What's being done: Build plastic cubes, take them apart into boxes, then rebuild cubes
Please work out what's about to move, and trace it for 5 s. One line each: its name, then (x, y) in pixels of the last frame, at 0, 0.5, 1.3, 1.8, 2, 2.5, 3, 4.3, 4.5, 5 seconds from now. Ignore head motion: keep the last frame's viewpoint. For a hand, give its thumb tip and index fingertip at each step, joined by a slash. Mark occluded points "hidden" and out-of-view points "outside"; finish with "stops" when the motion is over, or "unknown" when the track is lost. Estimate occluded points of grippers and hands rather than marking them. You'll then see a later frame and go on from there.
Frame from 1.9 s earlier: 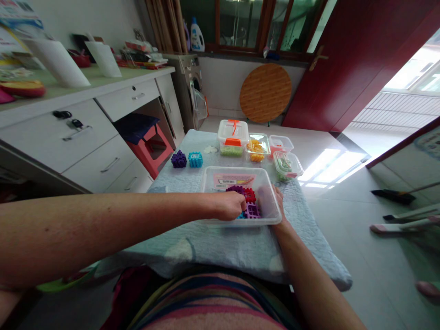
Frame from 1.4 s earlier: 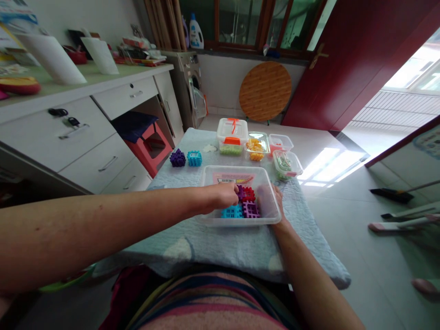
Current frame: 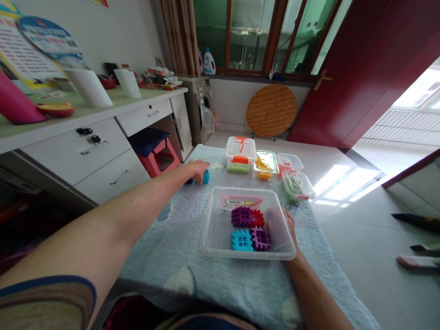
cyan block stack with white window: (205, 177) (206, 177) (231, 186) (229, 224) (230, 221) (234, 221) hidden hidden hidden (227, 219)
left hand: (200, 186)/(208, 169) (201, 186)/(209, 173) (225, 200)/(241, 178) (222, 232)/(233, 216) (224, 229)/(233, 216) (224, 224)/(230, 216) (234, 225)/(236, 228) (230, 221)/(232, 224) (230, 216)/(232, 220) (233, 224)/(232, 208)

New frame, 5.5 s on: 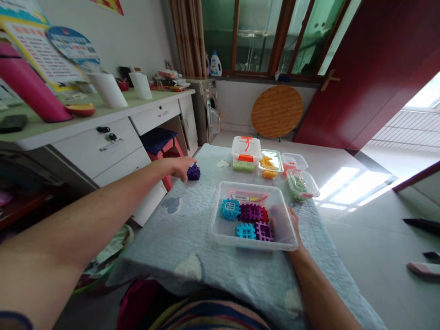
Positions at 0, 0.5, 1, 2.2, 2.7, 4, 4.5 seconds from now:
dark purple block stack: (193, 171) (195, 173) (197, 174) (235, 227) (232, 230) (228, 231) (228, 231)
left hand: (185, 179)/(197, 163) (188, 181)/(201, 166) (190, 181)/(198, 173) (226, 232)/(237, 221) (222, 232)/(236, 226) (239, 225)/(247, 234) (238, 230)/(238, 237)

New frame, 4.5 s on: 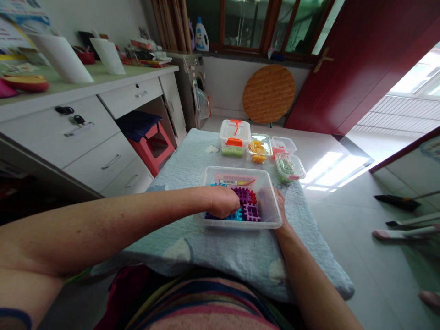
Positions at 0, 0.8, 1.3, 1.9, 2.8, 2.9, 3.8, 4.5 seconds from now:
dark purple block stack: (214, 215) (214, 215) (214, 215) (214, 215) (214, 215) (214, 215) (215, 211) (212, 205)
magenta lattice block stack: (243, 195) (243, 195) (243, 195) (243, 195) (243, 195) (243, 195) (239, 195) (235, 188)
small red block stack: (253, 197) (253, 197) (253, 197) (253, 197) (253, 197) (253, 197) (253, 198) (249, 189)
left hand: (226, 213)/(226, 219) (233, 207)/(236, 212) (228, 213)/(234, 218) (229, 214)/(237, 217) (222, 209)/(223, 212) (229, 202)/(231, 206) (210, 185)/(214, 182) (204, 184)/(208, 176)
right hand: (264, 198)/(260, 198) (263, 198)/(260, 197) (264, 198)/(259, 198) (263, 197)/(259, 197) (263, 198)/(259, 197) (264, 198)/(259, 198) (264, 196)/(257, 199) (256, 194)/(252, 190)

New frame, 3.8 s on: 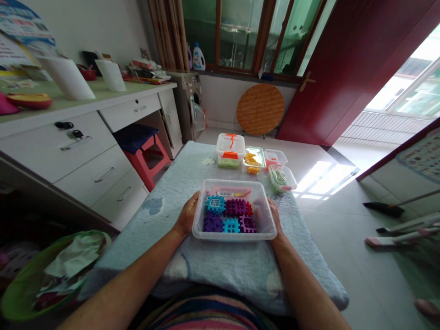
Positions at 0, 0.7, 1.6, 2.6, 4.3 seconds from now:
large clear plastic bin: (234, 210) (231, 206) (232, 206) (232, 199) (204, 182)
cyan block stack with white window: (215, 204) (212, 199) (213, 200) (212, 194) (202, 182)
dark purple block stack: (213, 224) (210, 219) (210, 220) (211, 213) (190, 192)
cyan lattice block stack: (231, 225) (228, 219) (228, 219) (228, 211) hidden
magenta window block stack: (247, 225) (244, 217) (243, 217) (243, 209) hidden
magenta lattice block stack: (236, 207) (231, 200) (232, 201) (231, 195) (208, 178)
small red block stack: (249, 209) (245, 201) (245, 203) (243, 196) hidden
left hand: (207, 198)/(211, 194) (202, 197)/(206, 189) (205, 196)/(207, 185) (206, 192)/(208, 182) (208, 200)/(180, 168)
right hand: (259, 207)/(253, 210) (251, 205)/(248, 201) (252, 206)/(248, 201) (254, 200)/(247, 193) (249, 206)/(246, 201)

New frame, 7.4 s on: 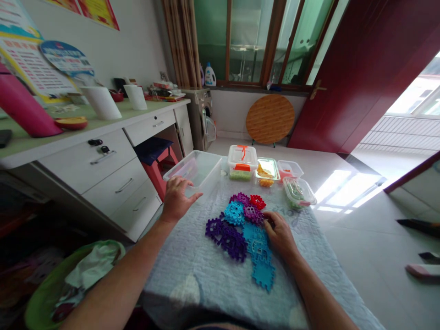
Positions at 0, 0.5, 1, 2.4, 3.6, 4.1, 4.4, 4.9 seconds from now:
large clear plastic bin: (194, 172) (202, 149) stops
clear box with orange latches: (242, 166) (242, 166) (242, 166) (242, 166) hidden (225, 170) (218, 196) (225, 205)
clear lid with orange handle: (243, 154) (243, 154) (243, 154) (243, 154) hidden (224, 160) (218, 185) (225, 199)
lime green block pieces: (240, 174) (240, 174) (240, 174) (240, 174) hidden (218, 181) (209, 205) (215, 209)
left hand: (201, 191)/(193, 187) (211, 162)/(204, 158) (213, 159)/(207, 156) (212, 163)/(208, 151) unknown
right hand: (265, 221)/(261, 217) (264, 221)/(261, 216) (264, 221)/(260, 217) (266, 221)/(261, 215) (268, 212)/(263, 210) (268, 212)/(263, 209) (269, 211)/(264, 209) (249, 190)/(253, 187)

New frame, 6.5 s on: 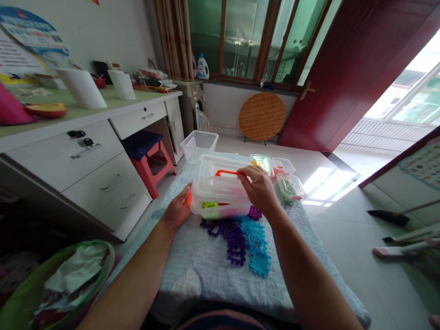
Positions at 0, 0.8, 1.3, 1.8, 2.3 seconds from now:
clear box with orange latches: (220, 201) (222, 197) (211, 192) (214, 189) (221, 189)
clear lid with orange handle: (224, 177) (294, 223) (293, 227) (296, 230) (296, 230)
lime green block pieces: (210, 208) (211, 203) (198, 194) (197, 179) (230, 226)
red block pieces with white window: (228, 207) (230, 198) (216, 187) (212, 182) (241, 203)
left hand: (193, 187)/(201, 182) (198, 191)/(199, 184) (185, 187)/(180, 184) (207, 205)/(200, 199) (219, 219)/(219, 219)
right hand: (240, 174)/(236, 178) (306, 227)/(301, 226) (296, 224)/(293, 217) (251, 220)/(246, 214) (242, 225)/(239, 216)

